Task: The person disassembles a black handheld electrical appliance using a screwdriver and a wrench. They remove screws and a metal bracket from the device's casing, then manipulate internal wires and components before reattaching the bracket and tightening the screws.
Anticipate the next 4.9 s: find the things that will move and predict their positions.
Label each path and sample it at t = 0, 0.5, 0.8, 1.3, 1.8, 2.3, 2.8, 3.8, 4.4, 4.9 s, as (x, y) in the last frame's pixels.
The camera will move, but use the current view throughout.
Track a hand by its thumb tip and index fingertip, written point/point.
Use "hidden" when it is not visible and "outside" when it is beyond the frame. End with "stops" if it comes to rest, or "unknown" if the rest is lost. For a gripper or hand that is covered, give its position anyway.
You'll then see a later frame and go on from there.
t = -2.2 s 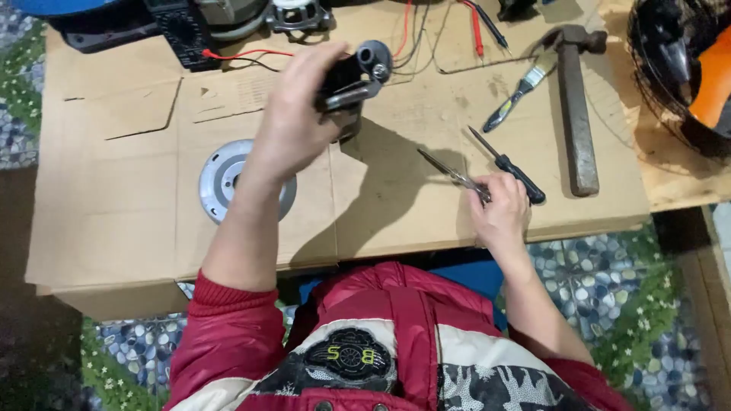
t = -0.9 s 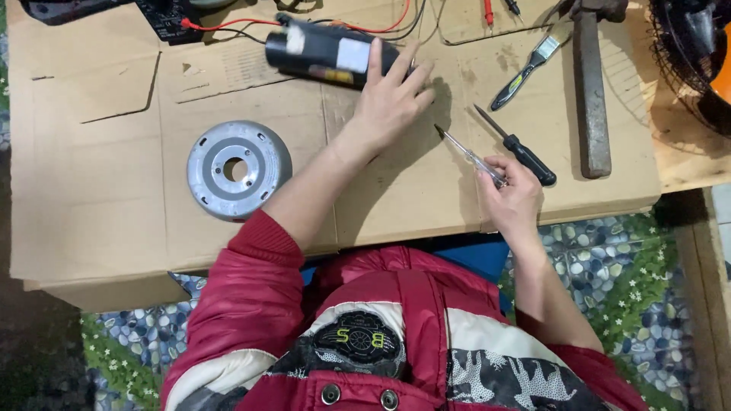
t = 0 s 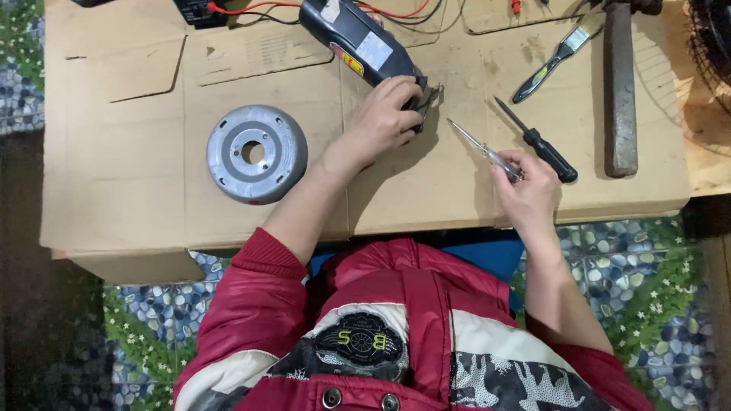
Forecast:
clear-handled tester screwdriver: (485, 151) (475, 151) (468, 144) (466, 145) (467, 145) (467, 144) (465, 142) (464, 135) (464, 135) (462, 127)
left hand: (414, 131)/(414, 121) (417, 122)/(420, 102) (417, 124)/(418, 106) (416, 125)/(414, 113) (418, 127)/(413, 116) (416, 128)/(412, 119) (415, 131)/(413, 120) (416, 134)/(417, 115) (416, 136)/(422, 111) (409, 129)/(423, 107)
right hand: (498, 170)/(503, 156) (492, 168)/(493, 158) (484, 161)/(483, 152) (484, 164)/(486, 149) (485, 164)/(487, 147) (484, 162)/(483, 145) (477, 149)/(473, 142) (476, 133)/(470, 122) (470, 133)/(477, 134) (475, 130)/(469, 122)

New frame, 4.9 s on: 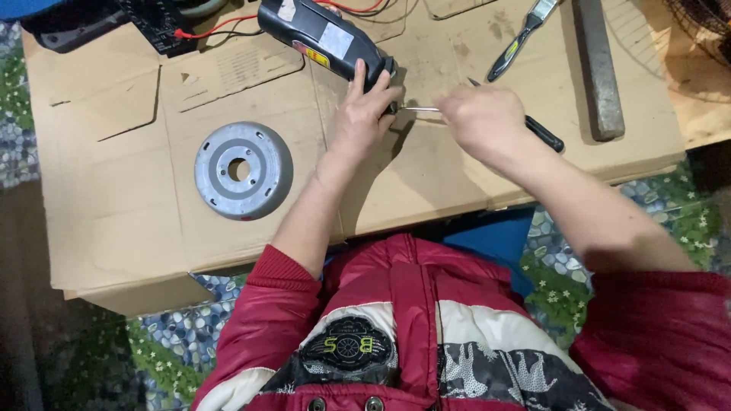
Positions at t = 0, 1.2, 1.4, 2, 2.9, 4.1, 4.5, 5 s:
clear-handled tester screwdriver: (437, 110) (447, 119) (448, 121) (447, 124) (437, 114) (437, 138) stops
flat metal link bracket: hidden (400, 83) (398, 85) (399, 86) (402, 79) (394, 93) (394, 96) (398, 98)
left hand: (388, 119)/(397, 94) (403, 117)/(397, 90) (403, 117)/(398, 90) (409, 119)/(398, 92) (401, 114)/(398, 84) (398, 127)/(391, 100) stops
right hand: (451, 111)/(444, 103) (465, 127)/(450, 112) (460, 131)/(448, 116) (458, 129)/(447, 120) (447, 112)/(437, 120) (449, 150)/(437, 132) (449, 152)/(435, 133) (449, 142)/(433, 140)

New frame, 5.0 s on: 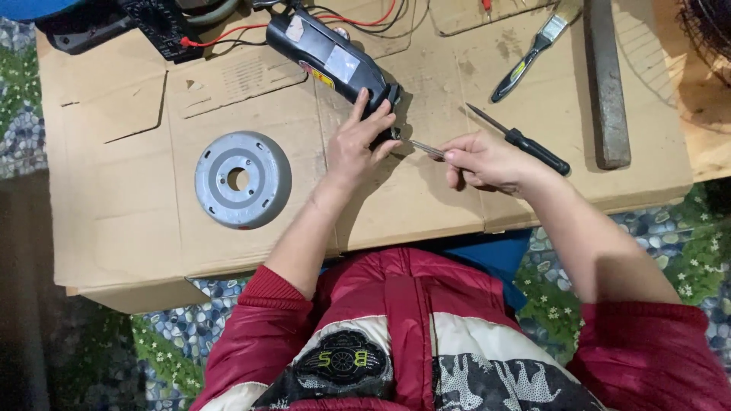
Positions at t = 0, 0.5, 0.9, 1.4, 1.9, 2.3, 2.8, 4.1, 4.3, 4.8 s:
clear-handled tester screwdriver: (439, 153) (428, 143) (432, 145) (442, 143) (439, 149) (439, 151) (437, 151) (444, 155) stops
left hand: (401, 140)/(393, 116) (398, 135)/(391, 110) (399, 137)/(392, 111) (393, 136)/(389, 106) (394, 135)/(396, 116) (396, 134)/(395, 116) (394, 135)/(394, 116) (406, 139)/(408, 132) stops
right hand: (450, 157)/(434, 154) (450, 145)/(423, 125) (443, 152)/(428, 148) (449, 158)/(431, 136) (447, 165)/(434, 146) (449, 167)/(430, 148) (446, 165)/(429, 147) (455, 160)/(440, 151) stops

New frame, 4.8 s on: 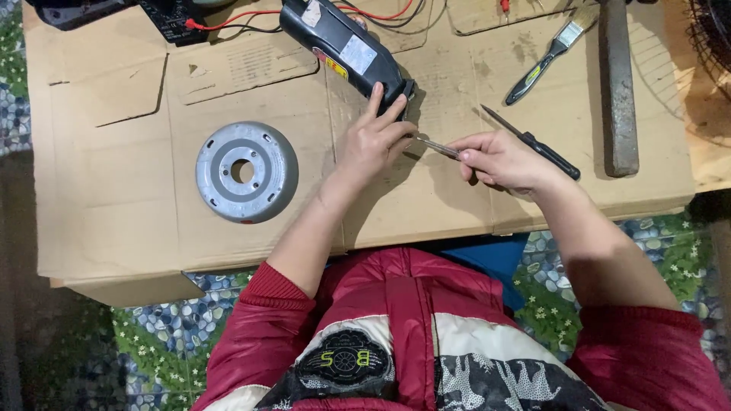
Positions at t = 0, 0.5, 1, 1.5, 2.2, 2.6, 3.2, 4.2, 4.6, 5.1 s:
clear-handled tester screwdriver: (453, 153) (451, 147) (455, 157) (454, 156) (439, 147) (448, 150) (454, 151) stops
right hand: (464, 156)/(448, 147) (462, 155)/(452, 143) (466, 170)/(452, 148) (459, 175)/(445, 150) (458, 160)/(444, 157) (461, 159)/(446, 149) (463, 163)/(447, 148) (455, 172)/(449, 150) (461, 168)/(451, 150) (460, 163)/(448, 151)

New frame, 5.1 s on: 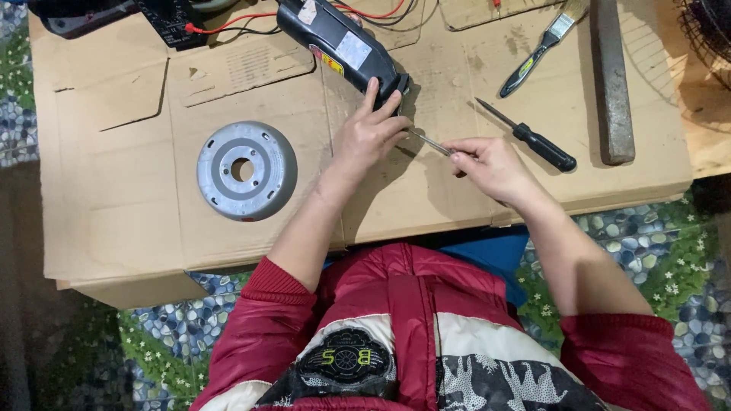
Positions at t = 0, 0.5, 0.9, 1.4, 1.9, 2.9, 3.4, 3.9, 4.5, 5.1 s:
clear-handled tester screwdriver: (448, 152) (445, 140) (458, 138) (446, 130) (443, 130) (462, 127) (462, 132) (480, 113) stops
flat metal link bracket: (405, 100) (405, 101) (407, 100) (407, 99) (407, 99) (408, 101) (407, 100) (407, 103) (407, 103) (445, 105)
left hand: (408, 130)/(407, 123) (410, 129)/(408, 122) (414, 128)/(409, 123) (410, 127)/(408, 122) (413, 128)/(411, 122) (408, 133)/(408, 118) (408, 130)/(407, 122) (394, 139)/(398, 93) stops
right hand: (456, 159)/(444, 147) (459, 139)/(447, 142) (453, 152)/(450, 130) (460, 122)/(451, 129) (452, 127)/(452, 130) (469, 132)/(464, 125) (477, 137)/(475, 129) (414, 136)/(413, 123) (422, 131)/(420, 124) (452, 136)/(448, 123)

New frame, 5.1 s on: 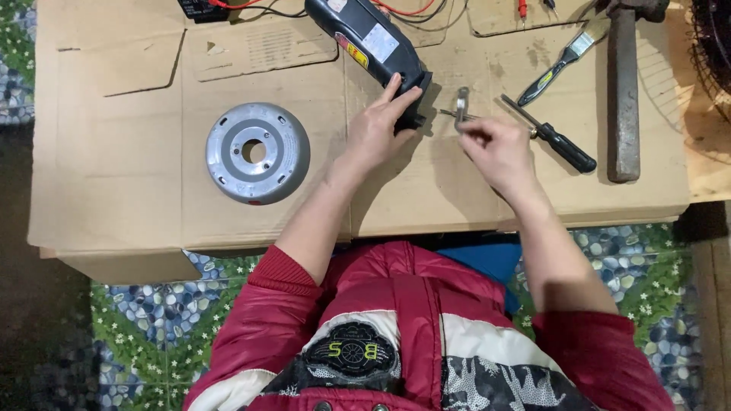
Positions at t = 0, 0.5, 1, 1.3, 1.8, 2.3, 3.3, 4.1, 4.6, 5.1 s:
black plastic appliance housing: (370, 43) (367, 41) (363, 51) (323, 71) (345, 52) (341, 61) (365, 30) (338, 33) (388, 68) (392, 62)
flat metal link bracket: (461, 110) (446, 112) (445, 112) (449, 113) (451, 113) (452, 117) (440, 116) (441, 115) (445, 138) (446, 137)
left hand: (407, 136)/(416, 92) (384, 131)/(430, 54) (382, 63)/(376, 50) (331, 80)/(325, 71) (366, 60)/(364, 34) (389, 86)/(398, 65) (369, 61)/(348, 8) (368, 56)/(376, 27) (425, 84)/(434, 79) (426, 92)/(442, 76)
right hand: (464, 140)/(462, 127) (456, 148)/(451, 134) (454, 146)/(453, 138) (457, 147)/(455, 139) (456, 146)/(456, 137) (458, 153)/(454, 144) (450, 153)/(447, 144) stops

